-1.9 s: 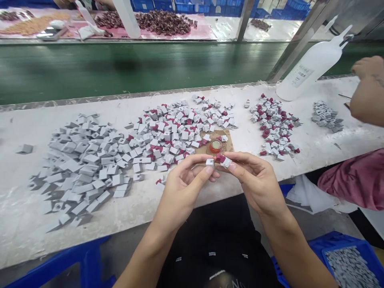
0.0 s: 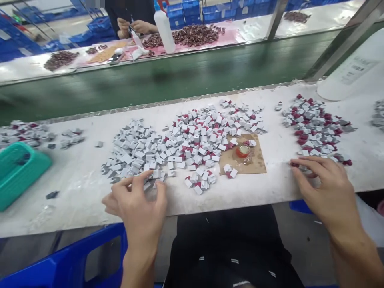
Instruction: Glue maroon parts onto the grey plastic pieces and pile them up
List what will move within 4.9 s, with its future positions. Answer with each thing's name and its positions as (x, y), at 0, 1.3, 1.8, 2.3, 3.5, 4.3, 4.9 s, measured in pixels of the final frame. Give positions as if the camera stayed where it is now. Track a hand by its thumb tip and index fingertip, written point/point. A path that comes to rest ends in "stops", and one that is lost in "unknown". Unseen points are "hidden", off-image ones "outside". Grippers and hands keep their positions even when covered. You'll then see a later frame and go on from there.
grey plastic piece: hidden hidden (182, 196) hidden (233, 171) (245, 173) (186, 166)
maroon and grey part: (299, 166) (276, 162) (282, 167) (280, 172) (260, 153) (257, 175) (190, 164)
right hand: (296, 168)/(290, 164) (283, 166)/(281, 165) (292, 171)/(286, 170) (282, 174)/(280, 171) (260, 157)/(259, 149) (259, 177)/(256, 165) (298, 152)/(293, 147)

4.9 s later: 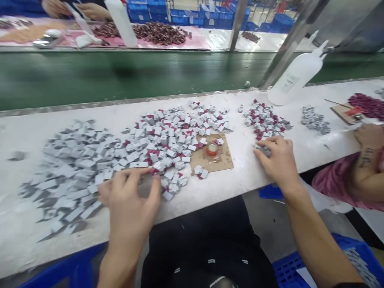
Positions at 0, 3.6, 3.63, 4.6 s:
maroon and grey part: (259, 148) (236, 158) (237, 158) (218, 146)
right hand: (255, 149)/(251, 144) (237, 158)/(238, 158) (238, 159)/(238, 158) (220, 148)/(219, 144)

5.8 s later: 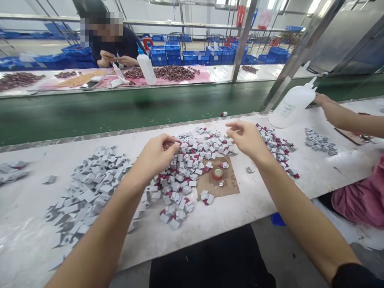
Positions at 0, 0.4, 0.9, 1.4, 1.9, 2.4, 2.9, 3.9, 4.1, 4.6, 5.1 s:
maroon and grey part: (224, 114) (216, 115) (232, 164) (245, 181) (221, 173) (224, 175) (222, 185) hidden hidden hidden hidden
grey plastic piece: hidden hidden hidden (132, 169) (190, 198) (207, 184) (216, 183) hidden hidden hidden hidden
maroon and grey part: hidden hidden hidden (245, 113) (245, 113) (245, 113) (245, 113) (221, 111) (221, 132) (256, 196) (249, 186)
left hand: (181, 145)/(181, 147) (169, 150)/(169, 149) (118, 173)/(124, 169) (135, 170)/(130, 171) (193, 199)/(190, 194) (213, 187)/(211, 182) (223, 185)/(222, 180) (135, 169)/(135, 162) (114, 183)/(114, 178) (123, 182)/(123, 181) unknown
right hand: (226, 132)/(222, 127) (212, 111)/(216, 108) (234, 162)/(234, 163) (252, 185)/(244, 183) (228, 176)/(221, 174) (227, 178)/(225, 173) (224, 187)/(222, 182) (219, 110)/(220, 112) (223, 134)/(223, 131) (258, 198)/(259, 193) (249, 186)/(250, 182)

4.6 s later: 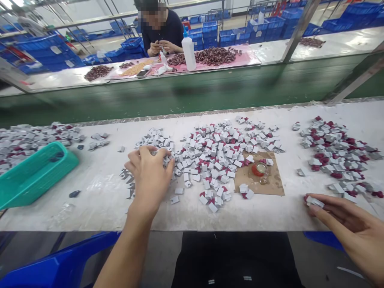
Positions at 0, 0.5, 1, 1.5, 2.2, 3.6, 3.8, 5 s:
maroon and grey part: (314, 202) (309, 188) (290, 174) (283, 170) (297, 185) (240, 145) (217, 125) hidden
grey plastic piece: hidden hidden (234, 193) (244, 191) (262, 178) (220, 149) (204, 130) hidden
maroon and grey part: hidden hidden (336, 102) (336, 102) (336, 102) (336, 102) (336, 102) (296, 177)
right hand: (309, 204)/(310, 199) (301, 189)/(299, 184) (284, 170)/(280, 165) (273, 168)/(269, 165) (278, 184)/(275, 175) (274, 162)/(265, 150) (277, 115)/(270, 109) (293, 183)/(289, 177)

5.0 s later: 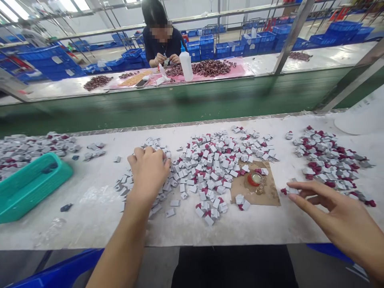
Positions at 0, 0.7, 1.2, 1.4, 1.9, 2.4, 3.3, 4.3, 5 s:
maroon and grey part: (289, 190) (296, 203) (287, 192) (278, 187) (291, 197) (319, 213) (201, 152) hidden hidden
grey plastic piece: hidden (200, 189) (185, 219) (186, 220) (240, 195) (260, 193) (196, 155) hidden hidden
grey plastic piece: hidden hidden hidden hidden hidden hidden hidden (186, 201) (219, 213)
left hand: (166, 158)/(167, 161) (199, 189)/(193, 186) (187, 222)/(188, 212) (188, 222)/(190, 214) (249, 201)/(243, 194) (269, 197)/(265, 189) (199, 154)/(198, 148) (189, 206)/(184, 193) unknown
right hand: (288, 194)/(285, 187) (293, 202)/(288, 198) (274, 187)/(273, 181) (269, 183)/(264, 178) (275, 189)/(272, 180) (273, 199)/(272, 190) (274, 197)/(266, 195) (322, 219)/(312, 215) (314, 172)/(299, 165)

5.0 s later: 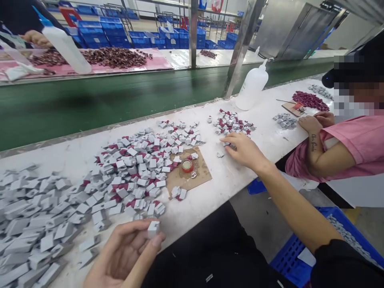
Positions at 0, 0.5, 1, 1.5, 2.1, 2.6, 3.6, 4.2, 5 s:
grey plastic piece: (148, 227) (181, 219) (188, 216) (192, 202) (191, 206) (185, 193) (182, 171) hidden hidden
maroon and grey part: (227, 144) (225, 175) (225, 176) (207, 190) (190, 169) (195, 174) (189, 169) hidden hidden
right hand: (227, 146)/(219, 144) (221, 172)/(223, 171) (226, 180)/(224, 174) (210, 192)/(204, 186) (196, 169)/(188, 168) (197, 175)/(195, 170) (205, 182)/(201, 169) (251, 237)/(249, 237) (243, 233)/(244, 235)

